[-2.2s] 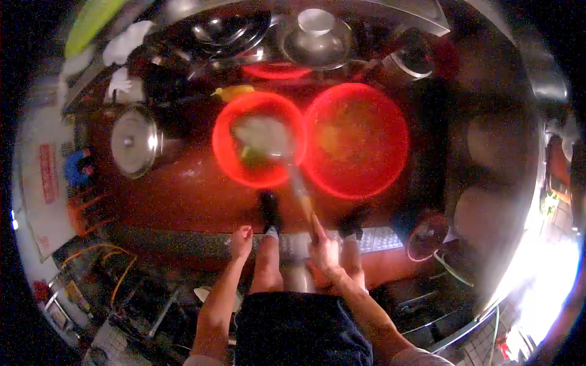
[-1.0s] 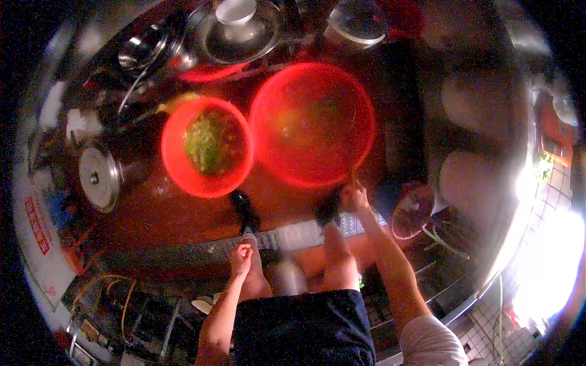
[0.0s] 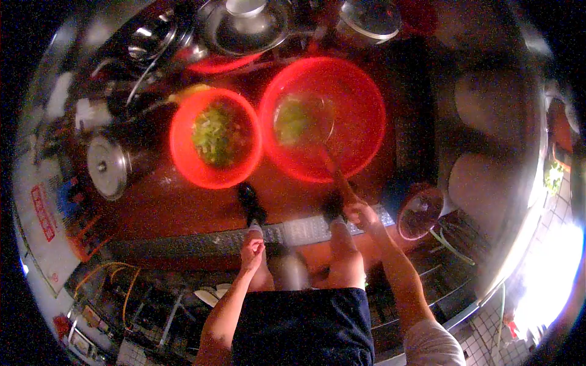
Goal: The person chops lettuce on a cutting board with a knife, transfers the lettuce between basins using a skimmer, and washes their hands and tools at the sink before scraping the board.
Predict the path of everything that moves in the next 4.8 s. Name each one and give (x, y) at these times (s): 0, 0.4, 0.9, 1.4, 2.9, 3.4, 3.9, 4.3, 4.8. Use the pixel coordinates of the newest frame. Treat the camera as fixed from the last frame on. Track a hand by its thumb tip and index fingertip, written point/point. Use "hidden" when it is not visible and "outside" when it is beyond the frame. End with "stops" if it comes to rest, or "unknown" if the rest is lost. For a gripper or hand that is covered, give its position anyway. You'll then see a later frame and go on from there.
long-handled mesh skimmer: (316, 137) (325, 148) (238, 162) (377, 118) (323, 113) (316, 151) (225, 170) (318, 126) (351, 99)
right hand: (351, 204)/(347, 201) (367, 257)/(362, 242) (296, 255)/(299, 230) (393, 198)/(395, 179) (349, 180)/(346, 184) (356, 268)/(352, 252) (302, 247)/(291, 222) (352, 238)/(362, 215) (370, 156)/(366, 154)

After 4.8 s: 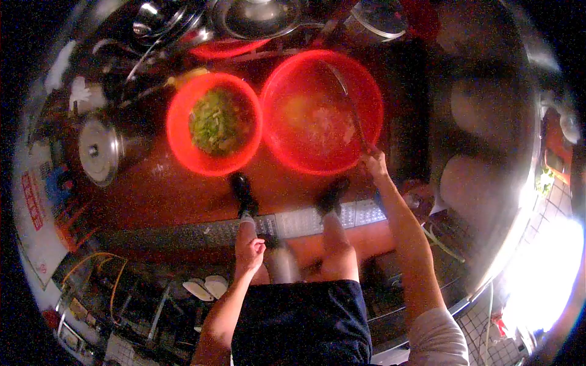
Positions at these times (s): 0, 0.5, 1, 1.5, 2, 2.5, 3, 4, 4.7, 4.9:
long-handled mesh skimmer: (348, 97) (332, 109) (316, 123) (325, 129) (354, 108) (319, 140) (335, 143) (304, 146) (328, 133) (335, 145)
right hand: (365, 153)/(361, 151) (354, 155)/(354, 162) (334, 177)/(333, 179) (362, 199)/(354, 194) (404, 171)/(400, 162) (365, 184)/(358, 188) (381, 231)/(373, 224) (359, 260)/(366, 238) (381, 181)/(375, 184) (388, 203)/(380, 209)

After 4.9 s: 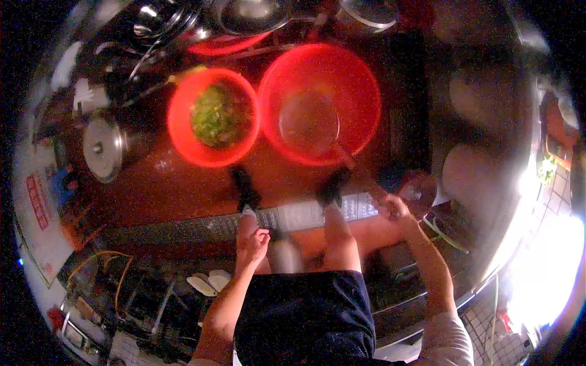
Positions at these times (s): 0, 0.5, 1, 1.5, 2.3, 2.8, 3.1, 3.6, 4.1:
long-handled mesh skimmer: (330, 138) (251, 134) (249, 168) (291, 161) (338, 199) (335, 189) (347, 201) (356, 244) (204, 264)
left hand: (269, 236)/(268, 233) (265, 245)/(263, 241) (268, 242)/(265, 239) (274, 233)/(274, 230) (225, 249)/(225, 246) (238, 241)/(237, 238) (228, 251)/(227, 248) (228, 237)/(227, 232) (267, 298)/(262, 282)
right hand: (384, 195)/(377, 200) (327, 259)/(328, 226) (308, 240)/(322, 217) (335, 262)/(334, 262) (353, 264)/(360, 264) (349, 264)/(360, 258) (349, 289)/(347, 289) (335, 340)/(334, 340) (249, 338)/(253, 337)

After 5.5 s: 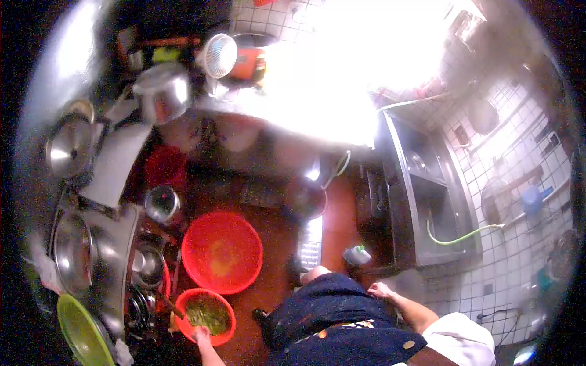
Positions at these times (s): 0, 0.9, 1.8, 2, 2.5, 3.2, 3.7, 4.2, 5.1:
steel cleaver: hidden (365, 132) (361, 107) (348, 120) (364, 108) (343, 104) (324, 99) (321, 117) (361, 112)
left hand: (196, 326)/(197, 327) (283, 206)/(283, 207) (324, 189)/(323, 191) (323, 191)/(322, 193) (323, 216)/(322, 217) (328, 224)/(326, 225) (327, 219)/(326, 220) (331, 235)/(329, 236) (309, 243)/(309, 244)
right hand: (367, 293)/(369, 293) (354, 131)/(354, 126) (372, 115)/(370, 106) (364, 130)/(360, 120) (370, 110)/(370, 103) (350, 107)/(347, 106) (340, 103)/(333, 103) (334, 115)/(326, 112) (367, 115)/(366, 109)

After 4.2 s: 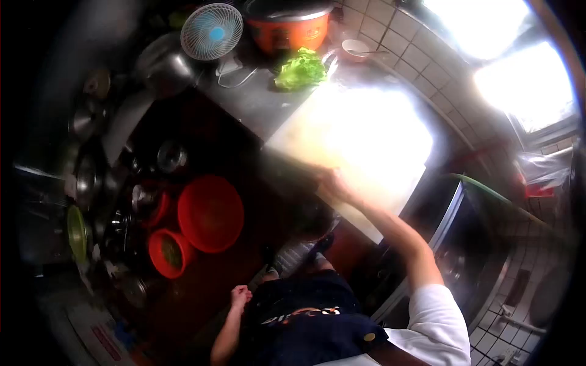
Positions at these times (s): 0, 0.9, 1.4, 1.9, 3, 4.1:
steel cleaver: (291, 171) (389, 184) (402, 198) (328, 222) (474, 282) (481, 285)
left hand: (246, 288)/(247, 287) (225, 278)/(226, 278) (247, 264)/(249, 262) (258, 275)/(260, 273) (472, 291)/(470, 289) (473, 288)/(473, 292)
right hand: (320, 176)/(309, 165) (395, 196)/(403, 184) (408, 219)/(416, 206) (343, 247)/(350, 235) (512, 312)/(511, 315) (490, 281)/(491, 281)

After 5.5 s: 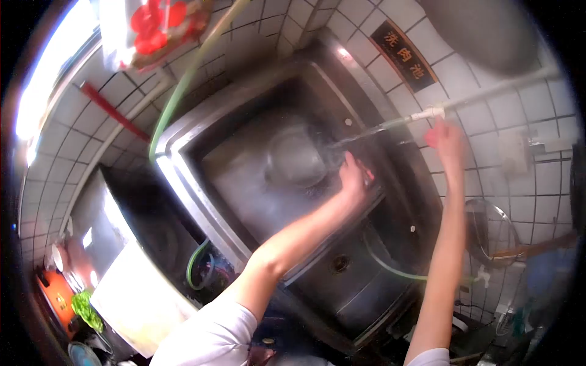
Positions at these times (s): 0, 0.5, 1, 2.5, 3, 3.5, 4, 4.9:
steel cleaver: (337, 154) (317, 236) (322, 212) (148, 360) (130, 328) (130, 300) (147, 303) (210, 355)
left hand: (347, 151)/(360, 161) (353, 291)/(346, 281) (237, 328)/(239, 327) outside outside outside outside (245, 365)/(244, 356)
right hand: (436, 118)/(435, 129) (334, 255)/(329, 249) (347, 227)/(345, 228) (146, 352)/(144, 350) (132, 321)/(130, 316) (139, 300)/(128, 290) (160, 305)/(148, 294) (224, 362)/(224, 360)

